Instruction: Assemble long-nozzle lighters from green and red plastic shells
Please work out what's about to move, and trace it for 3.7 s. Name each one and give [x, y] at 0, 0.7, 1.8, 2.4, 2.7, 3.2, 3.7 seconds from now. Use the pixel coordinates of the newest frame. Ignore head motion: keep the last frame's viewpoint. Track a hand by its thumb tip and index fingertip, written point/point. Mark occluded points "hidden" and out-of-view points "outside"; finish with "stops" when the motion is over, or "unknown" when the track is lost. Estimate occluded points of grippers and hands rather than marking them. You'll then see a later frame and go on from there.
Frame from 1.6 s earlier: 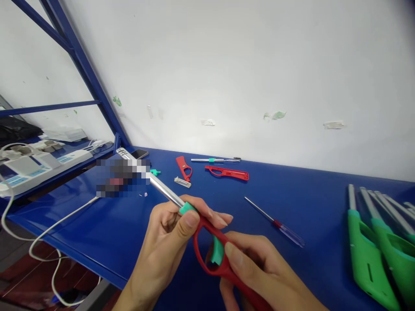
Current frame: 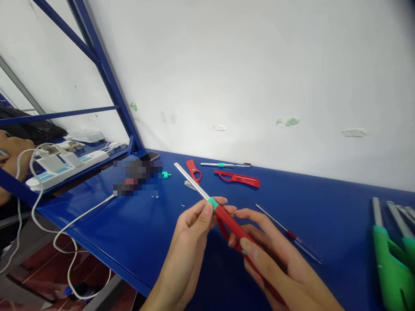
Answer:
red long-nozzle lighter with green collar: [226, 219] [226, 217] [234, 220] [241, 215] [242, 212] [233, 214] [213, 245]
left hand: [218, 198]/[225, 202] [214, 197]/[223, 200] [255, 241]/[237, 203] [246, 229]/[235, 204] [252, 224]/[242, 207] [236, 218]/[234, 225] [175, 199]/[175, 194]
right hand: [239, 228]/[226, 216] [242, 229]/[232, 213] [269, 215]/[229, 214] [260, 218]/[233, 212] [257, 213]/[239, 207] [248, 215]/[241, 229] [237, 250]/[221, 241]

